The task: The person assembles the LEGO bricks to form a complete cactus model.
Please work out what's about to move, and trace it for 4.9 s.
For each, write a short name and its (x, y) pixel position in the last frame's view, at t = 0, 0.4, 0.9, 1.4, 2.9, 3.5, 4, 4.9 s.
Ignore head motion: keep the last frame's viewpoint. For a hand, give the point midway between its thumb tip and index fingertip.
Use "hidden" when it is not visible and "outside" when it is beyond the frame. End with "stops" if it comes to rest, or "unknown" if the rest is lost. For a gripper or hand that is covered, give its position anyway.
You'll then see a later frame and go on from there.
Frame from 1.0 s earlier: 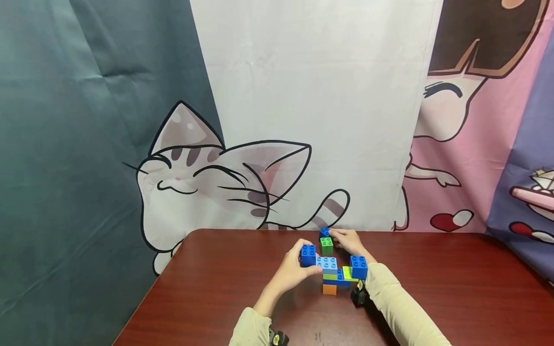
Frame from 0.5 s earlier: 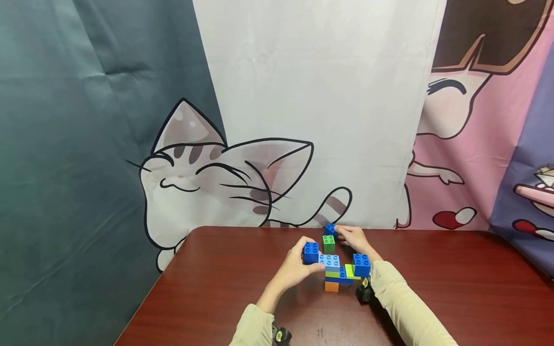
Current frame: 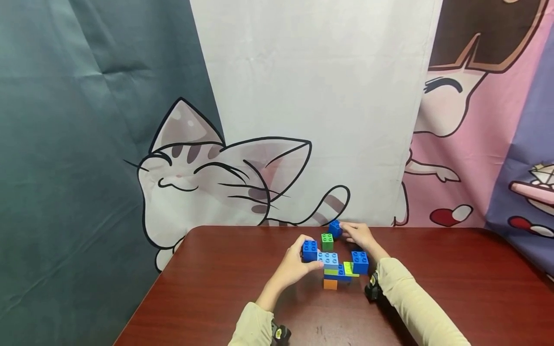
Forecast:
blue square LEGO brick: (335, 229) (340, 227) (341, 226) (341, 226) (334, 239) (334, 244) (332, 251) (331, 252)
right hand: (341, 225) (346, 223) (347, 221) (346, 221) (338, 232) (337, 237) (334, 241) (334, 242)

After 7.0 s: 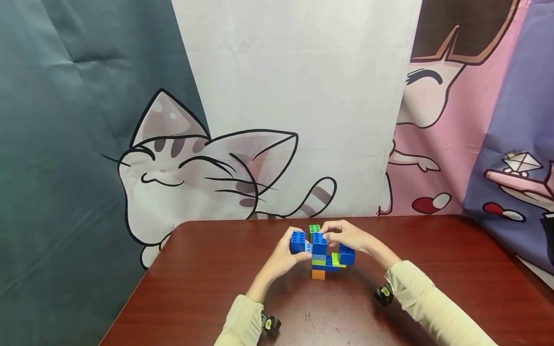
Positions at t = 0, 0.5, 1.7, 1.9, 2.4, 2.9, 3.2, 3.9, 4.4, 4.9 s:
right hand: (321, 239) (321, 240) (320, 238) (320, 239) (321, 240) (321, 238) (321, 239) (320, 236) (324, 227) (325, 224)

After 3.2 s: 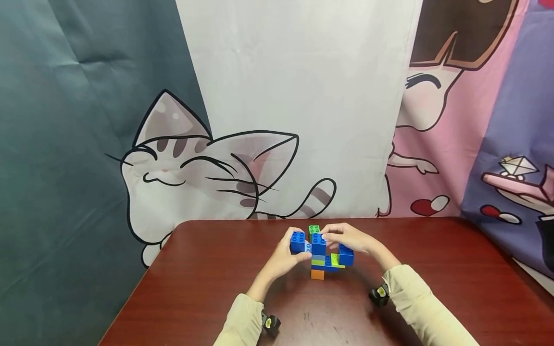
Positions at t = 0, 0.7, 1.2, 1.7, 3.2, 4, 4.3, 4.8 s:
green square LEGO brick: (313, 230) (313, 230) (313, 230) (313, 230) (314, 233) (320, 231) (323, 232) (331, 231)
right hand: (320, 239) (320, 236) (324, 227) (325, 225) (310, 234) (318, 231) (320, 233) (327, 228)

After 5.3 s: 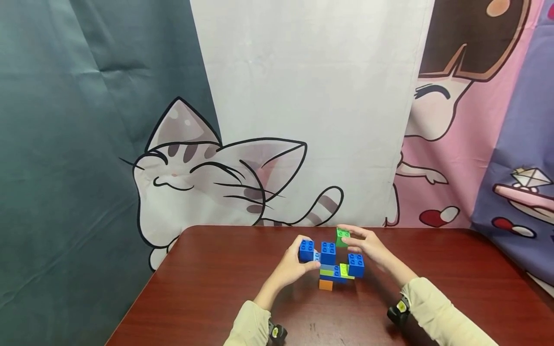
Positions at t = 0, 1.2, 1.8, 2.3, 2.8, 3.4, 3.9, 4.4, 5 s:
green square LEGO brick: (343, 238) (336, 237) (333, 240) (331, 241) (332, 243) (332, 243) (331, 243) (332, 243) (332, 239)
right hand: (340, 233) (333, 232) (329, 236) (326, 238) (327, 240) (325, 242) (325, 243) (326, 243) (327, 236)

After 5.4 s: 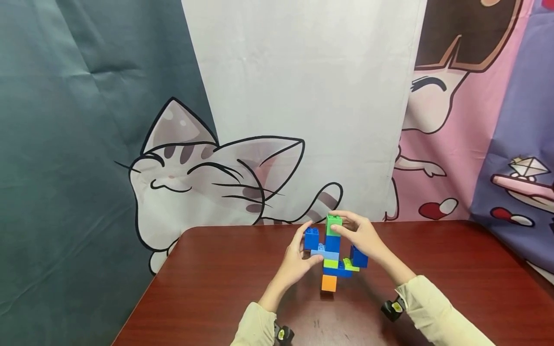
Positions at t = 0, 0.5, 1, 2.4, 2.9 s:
blue square LEGO brick: (332, 244) (334, 243) (326, 237) (320, 236) (321, 246)
green square LEGO brick: (334, 226) (335, 225) (324, 219) (318, 224) (320, 235)
left hand: (318, 240) (321, 245) (312, 242) (303, 244) (303, 251)
right hand: (331, 222) (331, 221) (337, 225) (344, 255) (343, 263)

